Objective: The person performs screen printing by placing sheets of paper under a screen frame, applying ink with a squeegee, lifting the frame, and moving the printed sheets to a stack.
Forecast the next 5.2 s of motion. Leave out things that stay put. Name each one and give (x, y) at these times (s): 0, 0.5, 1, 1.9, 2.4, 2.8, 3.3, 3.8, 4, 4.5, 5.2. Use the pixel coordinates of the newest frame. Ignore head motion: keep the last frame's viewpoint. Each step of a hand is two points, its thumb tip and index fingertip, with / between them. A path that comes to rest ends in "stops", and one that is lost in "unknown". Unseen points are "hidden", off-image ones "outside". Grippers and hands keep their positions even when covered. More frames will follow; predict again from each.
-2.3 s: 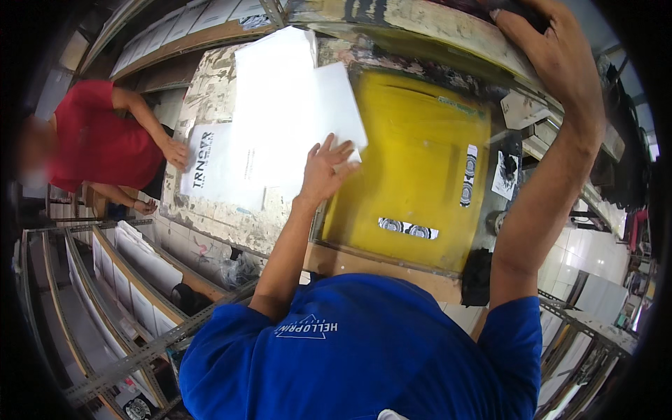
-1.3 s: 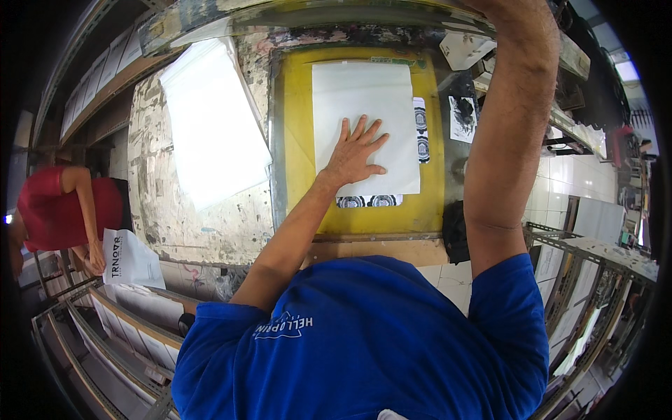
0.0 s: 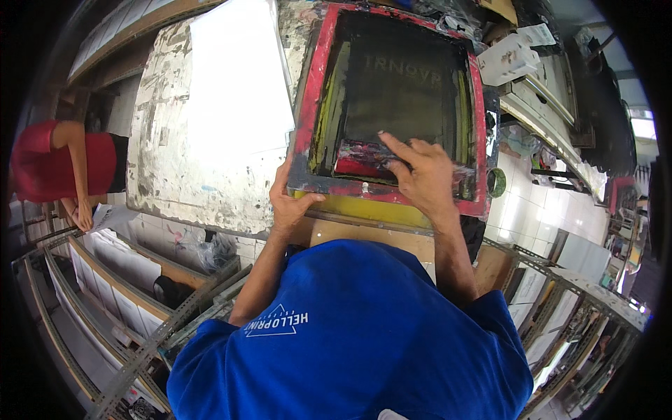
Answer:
red screen printing frame: (394, 107) (386, 102) (385, 107) (392, 106) (411, 55) outside outside outside outside outside outside
ink-stained red squeegee: (391, 163) (399, 123) (404, 43) (415, 86) (430, 21) hidden hidden hidden hidden hidden hidden
white sheet: hidden hidden hidden hidden (417, 131) (396, 117) (401, 109) (281, 100) (233, 108) (116, 168) hidden
white sheet: hidden hidden hidden hidden hidden hidden hidden hidden hidden (238, 80) (363, 102)
left hand: (325, 198)/(293, 153) (323, 200)/(300, 165) (326, 204)/(300, 168) (324, 196)/(290, 160) (268, 70)/(228, 55) (345, 52)/(340, 40) (348, 52)/(345, 50) (196, 109)/(196, 108) (160, 143)/(154, 144) (283, 109)/(273, 103) (385, 147)/(390, 120)
right hand: (390, 168)/(384, 136) (393, 133)/(386, 99) (400, 48)/(392, 22) (428, 92)/(426, 54) (469, 56)/outside outside outside outside outside outside outside

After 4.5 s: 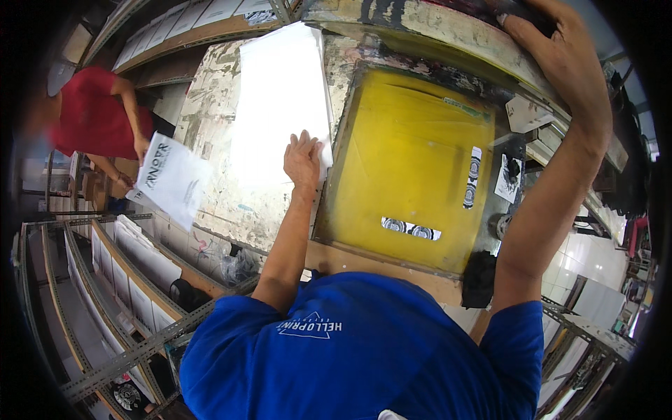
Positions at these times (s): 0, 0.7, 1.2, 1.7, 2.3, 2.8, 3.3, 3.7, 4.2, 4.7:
red screen printing frame: (452, 40) (465, 55) (483, 72) (471, 77) (427, 152) (421, 148) (418, 151) (418, 152) (436, 147) (461, 80)
ink-stained red squeegee: hidden hidden hidden hidden (418, 204) (426, 163) (442, 84) (441, 71) (441, 175) (464, 48)
white sheet: (284, 110) (398, 145) (424, 161) (429, 164) hidden hidden hidden hidden hidden (445, 173)
left hand: (323, 144)/(314, 137) (415, 190)/(421, 164) (432, 210)/(443, 184) (433, 196)/(438, 163) (350, 231)/(328, 191) (349, 232)/(334, 200) (352, 236)/(333, 202) (350, 238)/(330, 205) (344, 210)/(315, 180) (351, 84)/(339, 70)
right hand: (521, 22)/outside (506, 22)/outside (522, 31)/(498, 2) (505, 40)/(486, 7) (417, 208)/(415, 176) (422, 170)/(417, 137) (435, 90)/(429, 62) (438, 73)/(432, 51) (441, 177)/(435, 139) (508, 66)/(498, 20)

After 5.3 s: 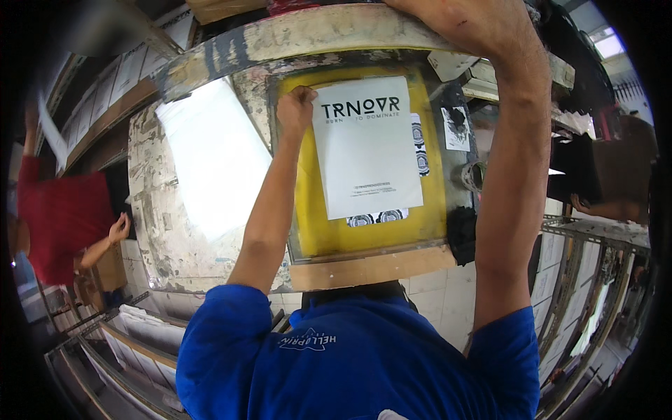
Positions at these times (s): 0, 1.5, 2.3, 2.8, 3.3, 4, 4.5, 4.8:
red screen printing frame: (352, 37) (357, 32) (357, 38) (367, 55) (370, 64) (372, 74) (360, 149) (360, 138)
ink-stained red squeegee: (310, 4) hidden hidden hidden hidden hidden (381, 194) (378, 200)
white sheet: (366, 147) (163, 222) stops
white sheet: hidden (220, 148) (217, 171) (331, 142) (366, 151) (366, 158) hidden hidden
left hand: (311, 94)/(308, 94) (274, 172)/(263, 166) (247, 162)/(240, 157) (358, 182)/(356, 159) (390, 199)/(391, 174) (386, 189)/(376, 156) (324, 239)/(282, 210) (326, 238)/(296, 217)

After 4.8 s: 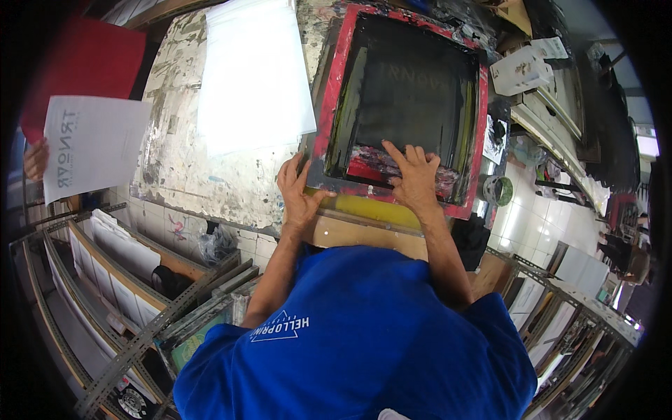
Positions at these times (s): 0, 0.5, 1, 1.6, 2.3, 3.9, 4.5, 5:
red screen printing frame: (404, 107) (399, 109) (402, 107) (407, 110) (467, 6) outside stops
ink-stained red squeegee: (401, 171) (419, 75) (424, 30) (428, 93) hidden hidden hidden hidden
left hand: (333, 193)/(311, 160) (330, 199)/(310, 167) (331, 203)/(309, 169) (331, 194)/(298, 160) (367, 38)/(358, 24) (303, 118)/(290, 108) (268, 107)/(266, 106) (252, 97)/(251, 96)
right hand: (397, 177)/(388, 142) (414, 81)/(408, 50) (416, 32)/(410, 11) (437, 98)/(438, 59) outside unknown

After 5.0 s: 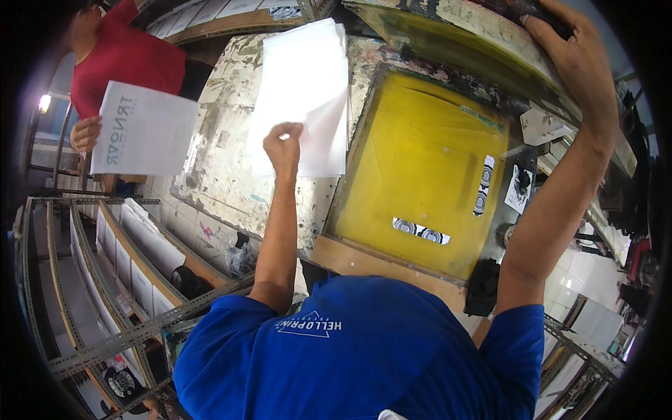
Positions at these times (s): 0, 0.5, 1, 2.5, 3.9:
red screen printing frame: (472, 44) (478, 53) (492, 73) (438, 157) (436, 155)
ink-stained red squeegee: hidden hidden hidden (431, 218) (455, 117)
white sheet: (304, 110) (367, 149) (435, 160) hidden hidden
left hand: (301, 129)/(300, 128) (373, 177)/(369, 155) (436, 203)/(448, 180) (367, 231)/(347, 191) (364, 234)/(343, 199)
right hand: (538, 29)/(520, 7) (525, 19)/outside (533, 21)/(518, 1) (422, 219)/(420, 187) (448, 120)/(439, 99)

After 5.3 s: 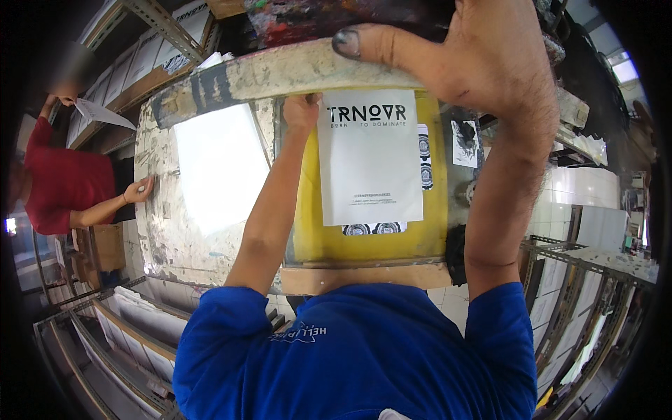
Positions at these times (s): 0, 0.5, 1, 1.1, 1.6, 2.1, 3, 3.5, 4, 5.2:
red screen printing frame: (336, 63) (296, 53) (305, 50) (308, 46) (293, 50) (290, 52) (306, 56) (344, 67) (337, 75) (362, 147)
ink-stained red squeegee: (346, 17) outside outside outside outside outside hidden hidden hidden (376, 190)
white sheet: (371, 157) (245, 171) (96, 155) stops
white sheet: hidden hidden hidden hidden (204, 174) (205, 173) (314, 144) (367, 151) (367, 156) hidden
stack of white sheets: (220, 166) (220, 166) (220, 166) (220, 166) (204, 154) (210, 166) stops
left hand: (316, 95)/(310, 92) (188, 176)/(189, 174) (176, 187)/(161, 187) (220, 149)/(196, 140) (232, 149)/(201, 142) (252, 157)/(243, 155) (363, 182)/(357, 148) (409, 202)/(412, 167) (414, 209)/(417, 177) (320, 247)/(292, 223)
right hand: (363, 55)/outside (355, 41)/outside (391, 26)/outside (388, 29)/outside (384, 35)/outside (384, 30)/outside (344, 41)/outside (359, 53)/outside (352, 60)/outside (373, 199)/(353, 169)

